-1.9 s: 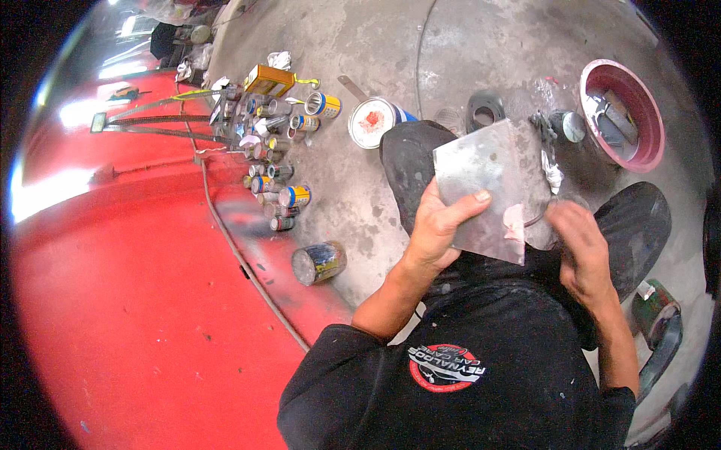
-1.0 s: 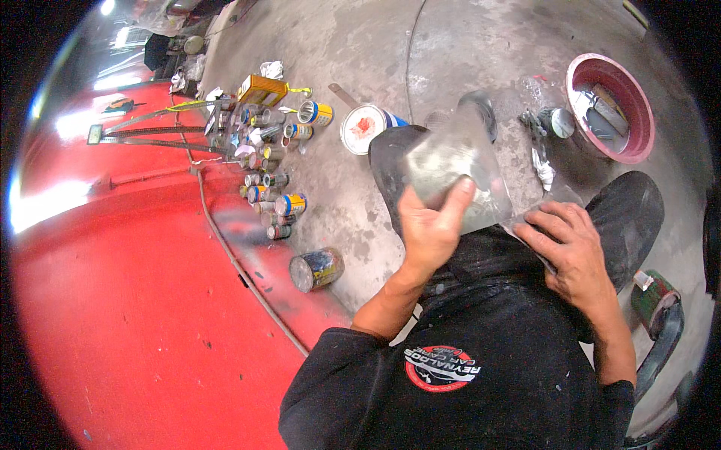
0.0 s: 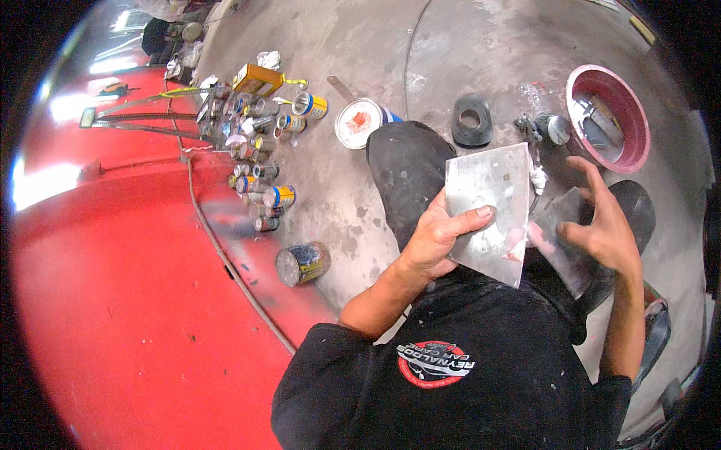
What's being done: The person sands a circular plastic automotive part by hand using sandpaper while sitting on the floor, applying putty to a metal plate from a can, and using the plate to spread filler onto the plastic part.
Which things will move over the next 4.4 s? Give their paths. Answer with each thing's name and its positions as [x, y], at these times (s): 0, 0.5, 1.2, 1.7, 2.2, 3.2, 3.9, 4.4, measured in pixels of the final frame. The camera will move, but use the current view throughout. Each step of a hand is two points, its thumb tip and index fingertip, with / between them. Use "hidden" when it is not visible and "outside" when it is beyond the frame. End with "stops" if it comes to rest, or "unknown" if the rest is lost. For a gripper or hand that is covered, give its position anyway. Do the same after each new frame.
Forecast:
shiny metal mixing plate: [489, 211] [485, 194] [457, 170] [456, 185] [442, 180] [350, 165] [549, 122] [543, 120]
metal putty spreader: [567, 238] [551, 197] [543, 217] [554, 189] [543, 204] [636, 198] [665, 166] [685, 176]
left hand: [493, 214]/[490, 175] [486, 196]/[487, 169] [467, 179]/[453, 150] [467, 190]/[457, 157] [455, 186]/[445, 161] [337, 180]/[338, 172] [529, 124]/[524, 115] [520, 115]/[516, 104]
right hand: [569, 226]/[571, 174] [555, 227]/[532, 194] [541, 276]/[535, 260] [571, 226]/[554, 188] [530, 245]/[513, 218] [634, 200]/[630, 168] [668, 171]/[674, 146] [682, 190]/[693, 167]

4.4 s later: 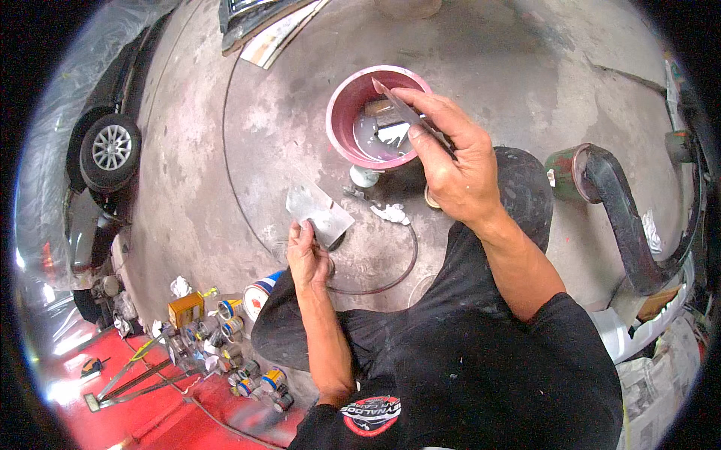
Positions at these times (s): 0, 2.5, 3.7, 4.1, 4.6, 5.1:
shiny metal mixing plate: [319, 214] [356, 334] stops
metal putty spreader: [412, 117] [509, 127] [378, 254] [358, 287] [358, 254] [348, 255]
black plastic car part with round hole: [335, 241] [266, 246] [263, 295] [244, 317] [289, 278] [288, 276]
left hand: [311, 220]/[306, 213] [250, 270]/[250, 262] [248, 340]/[243, 306] [261, 387]/[228, 331] [269, 314]/[275, 276] [268, 317]/[278, 276]
right hand: [427, 130]/[409, 94] [527, 129]/[519, 92] [384, 240]/[358, 201] [360, 259]/[346, 255] [369, 237]/[346, 197] [377, 271]/[334, 271]

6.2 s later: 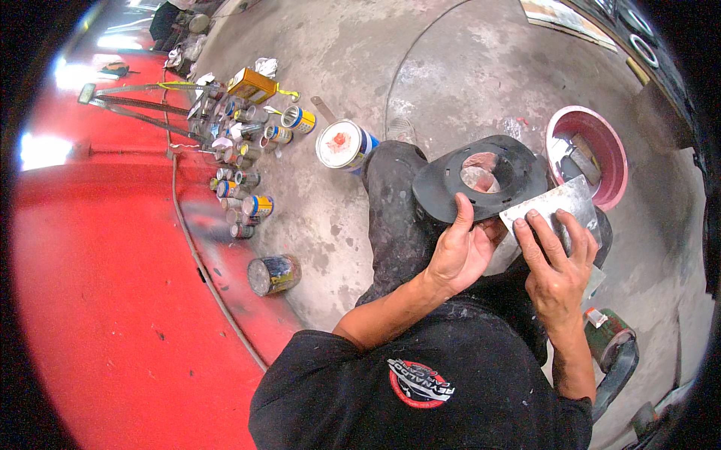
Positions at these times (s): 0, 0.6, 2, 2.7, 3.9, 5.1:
metal putty spreader: [550, 220] [561, 225] [563, 223] [578, 235] [558, 224] [559, 226]
left hand: [456, 194]/[491, 177] [451, 188]/[489, 173] [462, 214]/[496, 191] [447, 197]/[486, 179] [458, 205]/[497, 186] [459, 207]/[497, 187]
right hand: [539, 255]/[526, 223] [550, 255]/[540, 229] [552, 261]/[540, 238] [564, 271]/[556, 243] [543, 258]/[533, 234] [546, 258]/[536, 233]

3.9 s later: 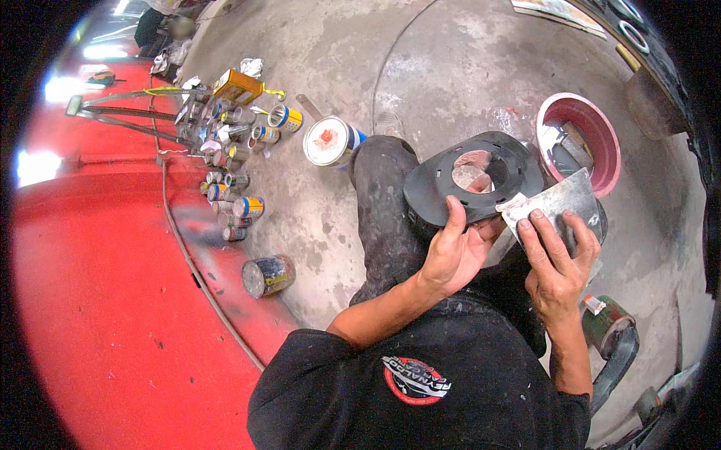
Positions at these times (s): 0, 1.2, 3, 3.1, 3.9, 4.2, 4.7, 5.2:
left hand: [448, 198]/[487, 178] [449, 200]/[487, 178] [450, 213]/[491, 189] stops
right hand: [538, 249]/[527, 226] [541, 249]/[529, 224] [552, 255]/[541, 236] [552, 255]/[541, 236] [550, 252]/[539, 231] [545, 255]/[538, 235] [555, 259]/[545, 235] [554, 256]/[542, 233]

